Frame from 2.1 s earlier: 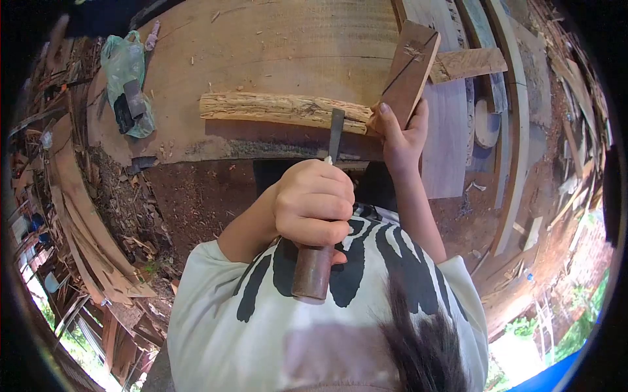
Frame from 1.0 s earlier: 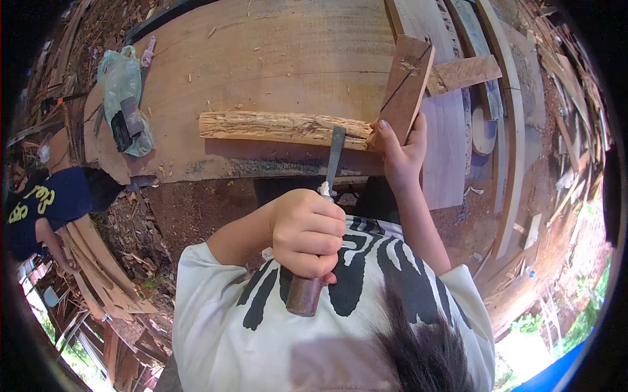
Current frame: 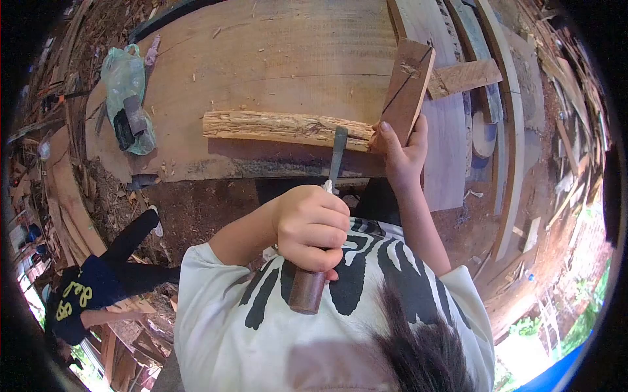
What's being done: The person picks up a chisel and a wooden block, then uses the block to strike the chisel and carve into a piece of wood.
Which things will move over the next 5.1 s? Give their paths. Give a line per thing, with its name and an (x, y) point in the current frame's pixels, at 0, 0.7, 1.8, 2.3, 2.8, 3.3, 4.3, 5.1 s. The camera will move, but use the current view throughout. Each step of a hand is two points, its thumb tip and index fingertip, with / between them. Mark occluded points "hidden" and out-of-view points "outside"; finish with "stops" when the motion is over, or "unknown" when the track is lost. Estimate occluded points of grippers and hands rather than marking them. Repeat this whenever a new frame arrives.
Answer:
wooden-handled chisel: (321, 216) (335, 224) (339, 215) (348, 234) (349, 208) (333, 225) (261, 149) (259, 152)
rectangular wooden block: (406, 93) (400, 93) (378, 324) (369, 380) (380, 328) (483, 242) (354, 104) (327, 116)
left hand: (340, 275)/(329, 248) (358, 268)/(350, 246) (373, 251)/(359, 236) (376, 263)/(361, 247) (377, 239)/(368, 223) (365, 252)/(352, 241) (234, 119)/(246, 129) (241, 119)/(252, 128)
right hand: (385, 124)/(396, 114) (387, 121)/(400, 109) (445, 321)/(437, 345) (439, 346)/(417, 388) (442, 313)/(424, 350) (449, 271)/(487, 244) (357, 138)/(371, 115) (346, 146)/(354, 121)

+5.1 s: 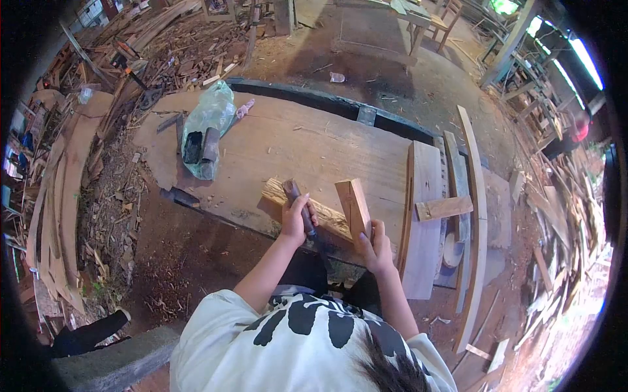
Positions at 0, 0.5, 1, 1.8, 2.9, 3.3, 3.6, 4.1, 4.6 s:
wooden-handled chisel: (306, 220) (306, 220) (303, 222) (237, 220) (277, 228) (280, 232) (323, 254) (294, 248) (278, 246)
rectangular wooden block: (355, 214) (370, 207) (374, 211) stops
left hand: (305, 194)/(308, 204) (303, 195)/(304, 205) (294, 197)/(298, 206) (208, 213)/(219, 211) (271, 230)/(272, 220) (284, 230)/(286, 223) (336, 261)/(329, 255) (287, 277)/(290, 247) (252, 270)/(270, 240)
right hand: (362, 234)/(370, 222) (371, 229)/(379, 218) (372, 235)/(381, 223) (378, 232)/(385, 222) (378, 232)/(388, 225) (377, 231)/(386, 224) (377, 231)/(388, 223) (375, 230)/(387, 222) (371, 231)/(386, 222)

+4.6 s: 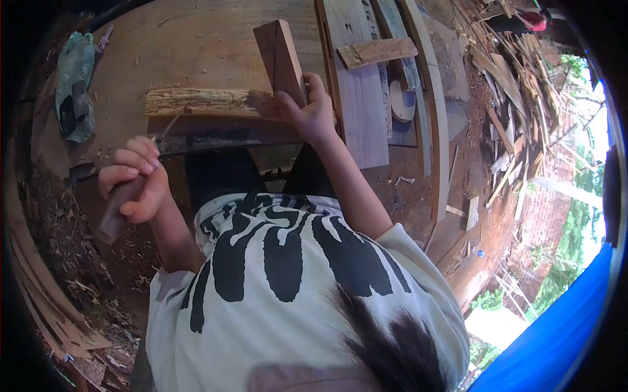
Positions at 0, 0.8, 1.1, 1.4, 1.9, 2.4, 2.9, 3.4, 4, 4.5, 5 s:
wooden-handled chisel: (140, 173) (157, 170) (150, 176) (157, 171) (156, 168) (163, 158) (178, 158) (140, 154) (182, 107) (101, 142) (254, 127)
rectangular wooden block: (282, 65) (285, 70) (287, 79) (289, 83) (285, 79) (285, 75) (285, 74) (280, 63) (248, 44) (279, 80) (309, 86)
long rough piece of wood: (234, 103) (234, 103) (234, 103) (234, 103) (234, 103) (234, 103) (234, 103) (234, 103) (238, 92) (222, 96) (222, 96)
left hand: (122, 227)/(130, 171) (152, 199)/(155, 161) (128, 231)/(139, 176) (137, 231)/(155, 173) (154, 234)/(160, 173) (182, 211)/(175, 155) (213, 191)/(195, 162) (139, 189)/(149, 158) (204, 107)/(190, 98) (90, 166)/(106, 140) (298, 127)/(280, 112)
right hand: (280, 95)/(300, 78) (278, 96)/(298, 80) (280, 94)/(298, 79) (280, 96)/(299, 78) (278, 93)/(294, 80) (281, 92)/(297, 79) (280, 92)/(296, 78) (279, 88)/(294, 77) (281, 85)/(289, 48) (291, 114)/(301, 93) (313, 128)/(324, 109)

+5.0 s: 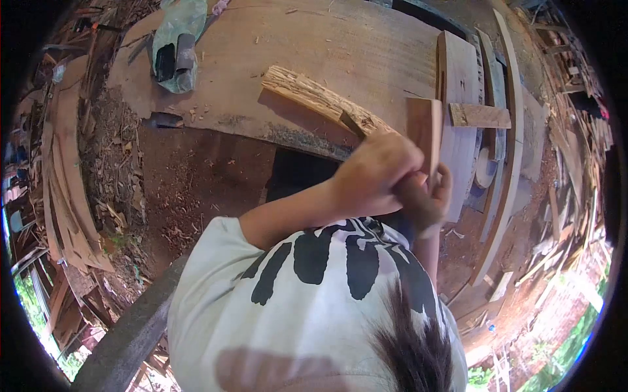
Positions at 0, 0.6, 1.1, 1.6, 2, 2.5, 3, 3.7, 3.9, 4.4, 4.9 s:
wooden-handled chisel: (388, 167) (421, 157) (425, 157) (424, 155) (424, 154) (420, 151) (419, 152) (414, 151) (413, 150) (406, 144) (411, 153)
rectangular wooden block: (424, 135) (484, 190) (487, 195) (490, 200) (491, 205) (477, 208) (480, 205) (489, 221) (484, 211) (471, 201) (487, 192)
left hand: (420, 181)/(416, 166) (454, 186)/(456, 181) (456, 180)/(458, 174) (455, 182)/(455, 173) (454, 179)/(454, 170) (449, 173)/(451, 165) (443, 176)/(448, 166) (440, 177)/(444, 166) (440, 175)/(443, 163) (437, 168)/(440, 159) (438, 178)/(459, 156)
right hand: (416, 174)/(429, 160) (478, 216)/(483, 206) (482, 217)/(484, 207) (483, 221)/(485, 212) (485, 225)/(488, 215) (482, 225)/(479, 217) (479, 225)/(476, 216) (480, 229)/(480, 221) (479, 228)/(482, 218) (473, 223)/(477, 214) (492, 217)/(478, 185)

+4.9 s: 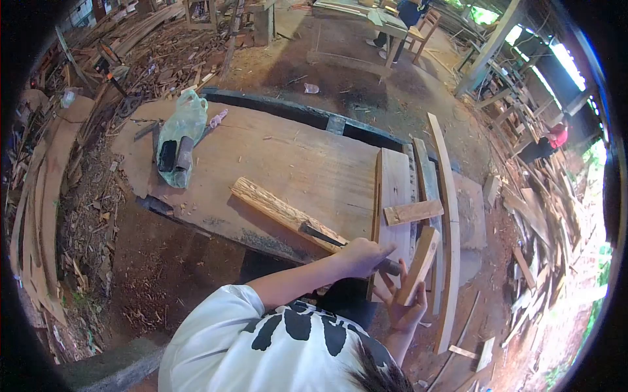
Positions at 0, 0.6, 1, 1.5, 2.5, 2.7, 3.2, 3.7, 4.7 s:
wooden-handled chisel: (351, 250) (350, 258) (355, 261) (363, 264) (363, 268) stops
long rough piece of wood: (290, 216) (290, 216) (296, 218) (303, 225) stops
left hand: (376, 266)/(391, 246) (343, 245)/(345, 225) (301, 226)/(299, 215) (308, 229)/(307, 226) (307, 225)/(310, 219) (304, 226)/(307, 220) (305, 224)/(306, 217) (305, 230)/(304, 224) (305, 231)/(301, 225)
right hand: (425, 283)/(411, 263) (418, 278)/(406, 267) (420, 276)/(403, 271) (428, 276)/(413, 271) (425, 281)/(409, 278) (425, 281)/(409, 277) (422, 283)/(408, 279) stops

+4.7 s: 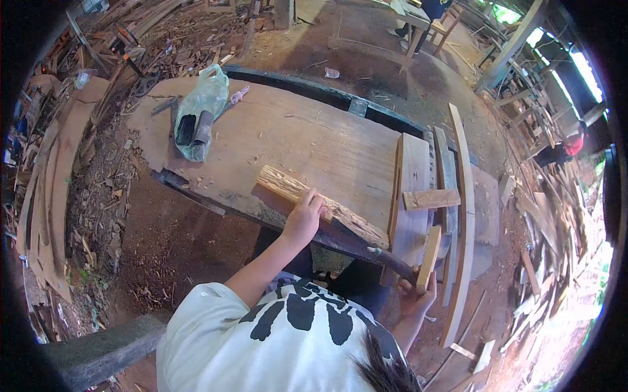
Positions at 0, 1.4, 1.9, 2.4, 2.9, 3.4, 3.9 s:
left hand: (324, 209)/(321, 203) (389, 271)/(389, 255) (390, 268)/(390, 253) (384, 370)/(416, 356) outside outside/(448, 381) outside/(446, 391)
right hand: (439, 272)/(420, 268) (442, 275)/(428, 258) (440, 278)/(435, 257) (434, 280)/(433, 266) (429, 281)/(429, 266) (427, 280)/(427, 267) (426, 276)/(426, 264)

